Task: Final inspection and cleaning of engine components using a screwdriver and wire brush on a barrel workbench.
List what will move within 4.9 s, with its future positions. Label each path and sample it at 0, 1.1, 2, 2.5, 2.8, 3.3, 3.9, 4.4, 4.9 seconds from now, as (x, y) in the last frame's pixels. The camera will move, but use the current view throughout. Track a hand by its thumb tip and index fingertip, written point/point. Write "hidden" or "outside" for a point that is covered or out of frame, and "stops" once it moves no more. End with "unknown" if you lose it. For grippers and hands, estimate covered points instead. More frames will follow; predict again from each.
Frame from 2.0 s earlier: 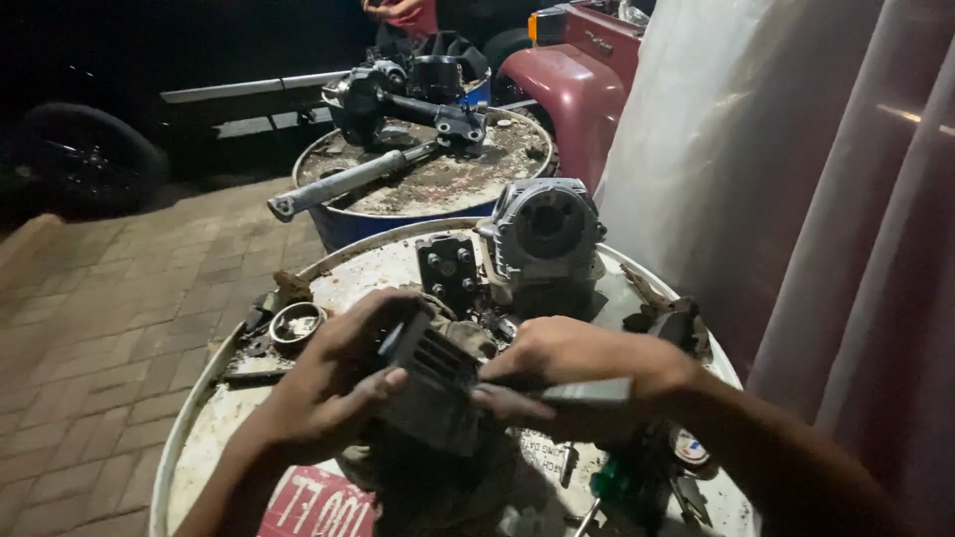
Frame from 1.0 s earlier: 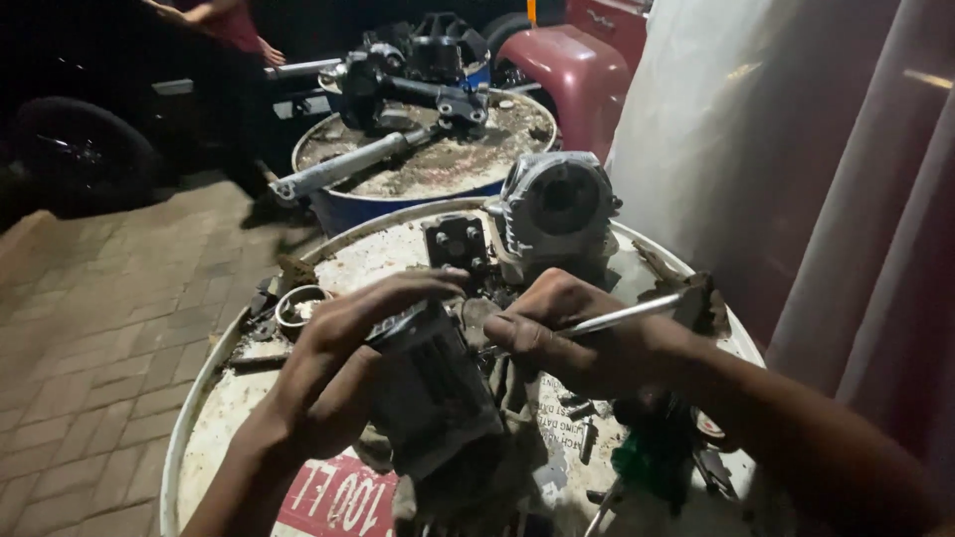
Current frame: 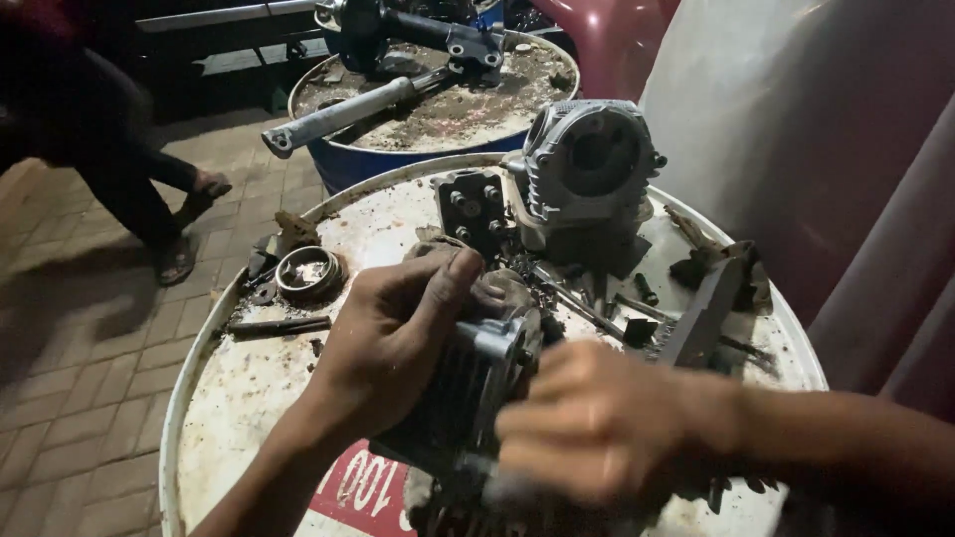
grey metal cylinder block: (455, 395) (458, 392) (455, 374) (442, 352) (429, 351) (431, 361) (423, 353) (419, 359) (414, 366)
silver-handled wire brush: (560, 500) (532, 498) (724, 230) (599, 283) (606, 307) (632, 241) (631, 250) (601, 307) (616, 288)
left hand: (471, 265)/(507, 304) (452, 246)/(474, 303) (413, 231)/(438, 277) (388, 243)/(392, 281) (386, 235)/(397, 266) (390, 251)/(402, 275) (378, 248)/(372, 275) (371, 254)/(355, 281) (376, 257)/(358, 285)
right hand: (502, 465)/(542, 465) (492, 482)/(520, 473) (617, 194)/(675, 252) (530, 280)/(573, 333) (533, 308)/(540, 331) (544, 248)/(625, 280) (549, 249)/(615, 274) (528, 322)/(553, 340) (533, 291)/(560, 313)

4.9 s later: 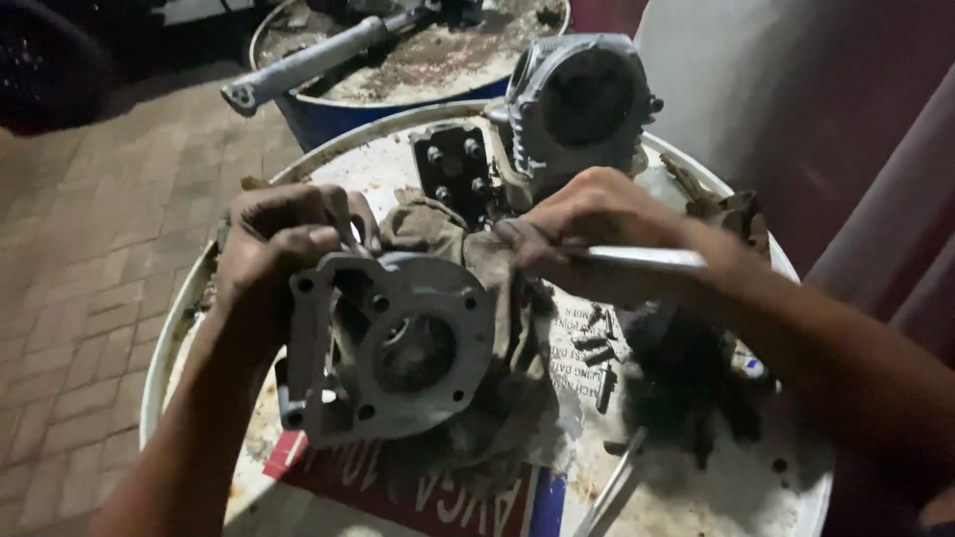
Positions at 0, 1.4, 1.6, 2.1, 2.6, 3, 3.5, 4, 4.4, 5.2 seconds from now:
grey metal cylinder block: (385, 349) (383, 334) (379, 338) (377, 334) (381, 333) (375, 334) (375, 329) (376, 333) (377, 338) (384, 324)
silver-handled wire brush: (604, 255) (603, 276) (625, 254) (613, 283) (602, 298) (614, 285) (581, 246) (580, 286) (604, 209) (589, 292)
left hand: (333, 233)/(317, 263) (319, 225)/(308, 247) (323, 233)/(307, 253) (313, 229)/(337, 244) (318, 232)/(330, 255) (313, 229)/(315, 257) (323, 228)/(338, 237) (305, 229)/(326, 243) (307, 236)/(328, 258) (318, 206)/(351, 217)
right hand: (513, 262)/(545, 283) (503, 303)/(582, 318) (514, 284)/(578, 312) (527, 301)/(570, 322) (522, 303)/(524, 320) (525, 301)/(531, 304) (546, 227)/(562, 237) (517, 330)/(520, 331) (529, 222)/(576, 245) (495, 313)/(559, 309)

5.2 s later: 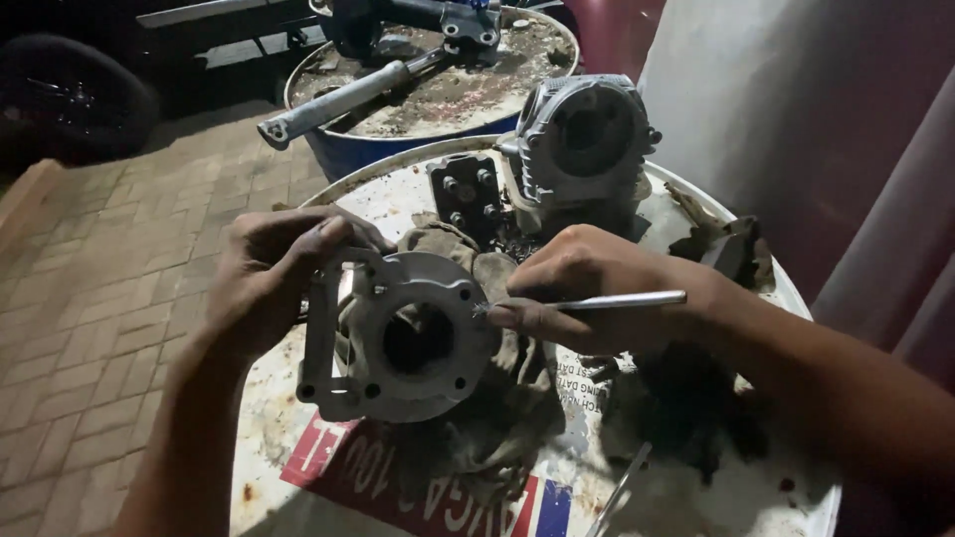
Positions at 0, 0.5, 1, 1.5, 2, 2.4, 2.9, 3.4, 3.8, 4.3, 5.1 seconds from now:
grey metal cylinder block: (397, 334) (400, 334) (410, 325) (409, 327) (412, 321) (415, 317) (421, 312) (420, 310) (422, 312) (423, 310) (413, 322)
silver-handled wire brush: (582, 304) (596, 307) (578, 478) (561, 469) (468, 424) (559, 476) (564, 484) (558, 482) (482, 430) (508, 448) (555, 473)
left hand: (343, 226)/(371, 237) (365, 241)/(397, 251) (381, 233)/(397, 240) (387, 233)/(405, 250) (389, 230)/(409, 234) (390, 228)/(411, 237) (392, 226)/(416, 231) (391, 228)/(413, 235) (391, 226)/(413, 228) (391, 226)/(412, 235) (383, 231)/(405, 239)
right hand: (496, 322)/(556, 321) (505, 319)/(552, 339) (518, 428)/(551, 419) (482, 426)/(490, 414) (469, 427)/(494, 435) (511, 429)/(518, 408) (495, 417)/(524, 415) (519, 447)/(515, 411) (468, 433)/(522, 440) (498, 465)/(547, 456) (442, 427)/(493, 428)

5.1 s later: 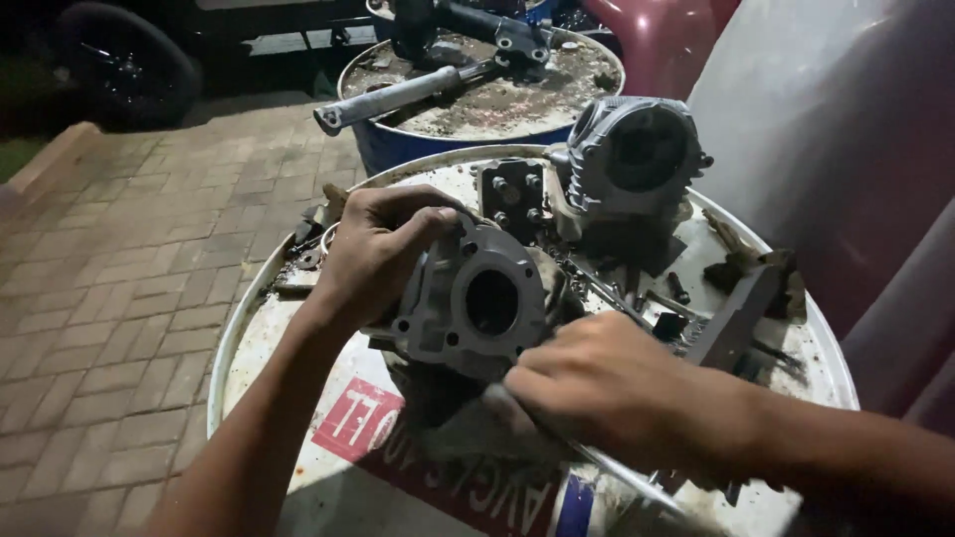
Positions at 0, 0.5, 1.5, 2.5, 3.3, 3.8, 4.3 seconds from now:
grey metal cylinder block: (469, 303) (471, 298) (465, 297) (464, 277) (470, 265) (473, 264) (471, 249)
silver-handled wire brush: (597, 456) (673, 458) (590, 405) (634, 301) (626, 330) (578, 318) (643, 296)
left hand: (454, 213)/(469, 225) (453, 212)/(470, 226) (443, 199)/(462, 224) (438, 168)/(445, 184) (452, 377)/(480, 180) (438, 343)/(485, 187) (454, 331)/(489, 174)
right hand: (493, 401)/(536, 410) (547, 404)/(574, 398) (504, 383)/(526, 401) (557, 285)/(594, 306) (536, 335)/(522, 325) (527, 322)/(501, 300) (542, 294)/(546, 335)

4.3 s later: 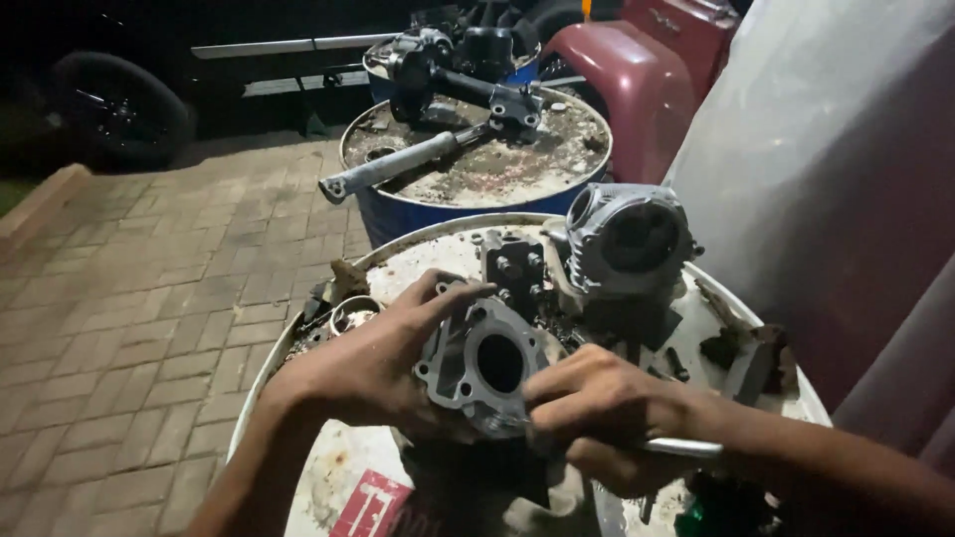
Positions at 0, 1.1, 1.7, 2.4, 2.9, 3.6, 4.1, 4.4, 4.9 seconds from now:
silver-handled wire brush: (649, 445) (627, 435) (588, 450) (638, 466) (647, 476) (604, 482) (620, 466) (602, 477) (689, 418)
left hand: (468, 451)/(496, 284) (466, 455)/(486, 279) (455, 446)/(485, 271) (459, 447)/(489, 280) (451, 450)/(488, 283) (448, 448)/(486, 285) (450, 450)/(488, 290) (450, 454)/(489, 286) (469, 435)/(487, 278)
right hand: (560, 453)/(559, 467) (551, 451)/(577, 472) (515, 443)/(510, 443) (542, 461)/(562, 454) (549, 486)/(562, 487) (520, 472)/(550, 470) (537, 460)/(543, 450) (526, 474)/(542, 462) (605, 426)/(584, 441)

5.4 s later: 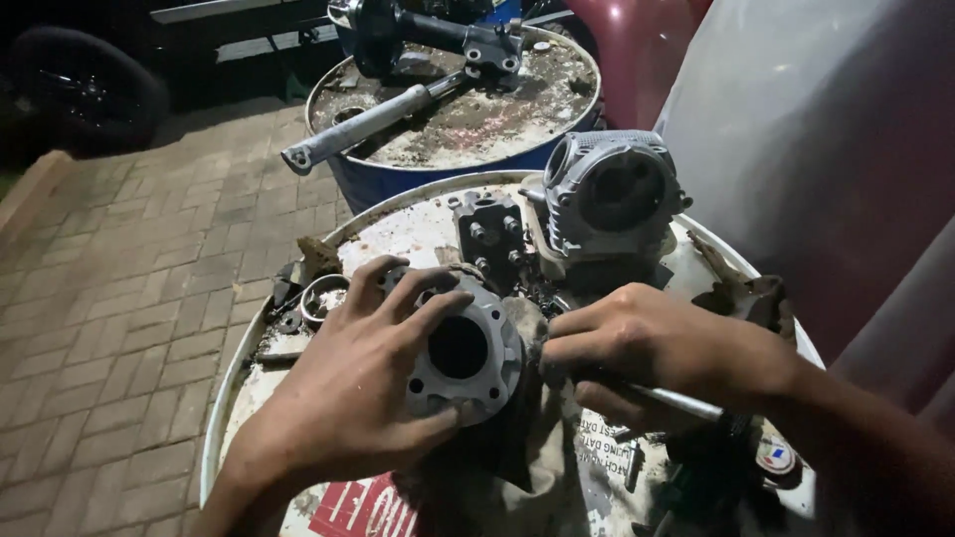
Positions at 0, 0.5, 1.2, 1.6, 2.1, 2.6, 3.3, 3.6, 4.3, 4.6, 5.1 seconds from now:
grey metal cylinder block: (455, 351) (463, 343) (435, 348) (451, 392) (468, 399) (477, 397) (472, 387) (482, 389) (485, 399) stops
silver-handled wire brush: (639, 389) (626, 403) (613, 361) (649, 372) (659, 459) (619, 410) (677, 429) (664, 337) (640, 408) (635, 395) (675, 370)
left hand: (479, 426)/(475, 290) (511, 403)/(470, 285) (475, 451)/(434, 260) (443, 485)/(458, 310) (465, 466)/(497, 312) (477, 481)/(494, 313) (495, 471)/(490, 268) (501, 414)/(504, 271) (485, 412)/(515, 296) (493, 421)/(515, 300) (508, 420)/(520, 301)
right hand: (559, 384)/(547, 394) (547, 404)/(532, 402) (551, 361)/(510, 343) (560, 352)/(529, 361) (554, 474)/(559, 453) (578, 380)/(523, 388) (551, 385)/(575, 388) (583, 310)/(583, 322) (536, 386)/(546, 389) (554, 382)/(542, 385) (599, 360)/(558, 366)

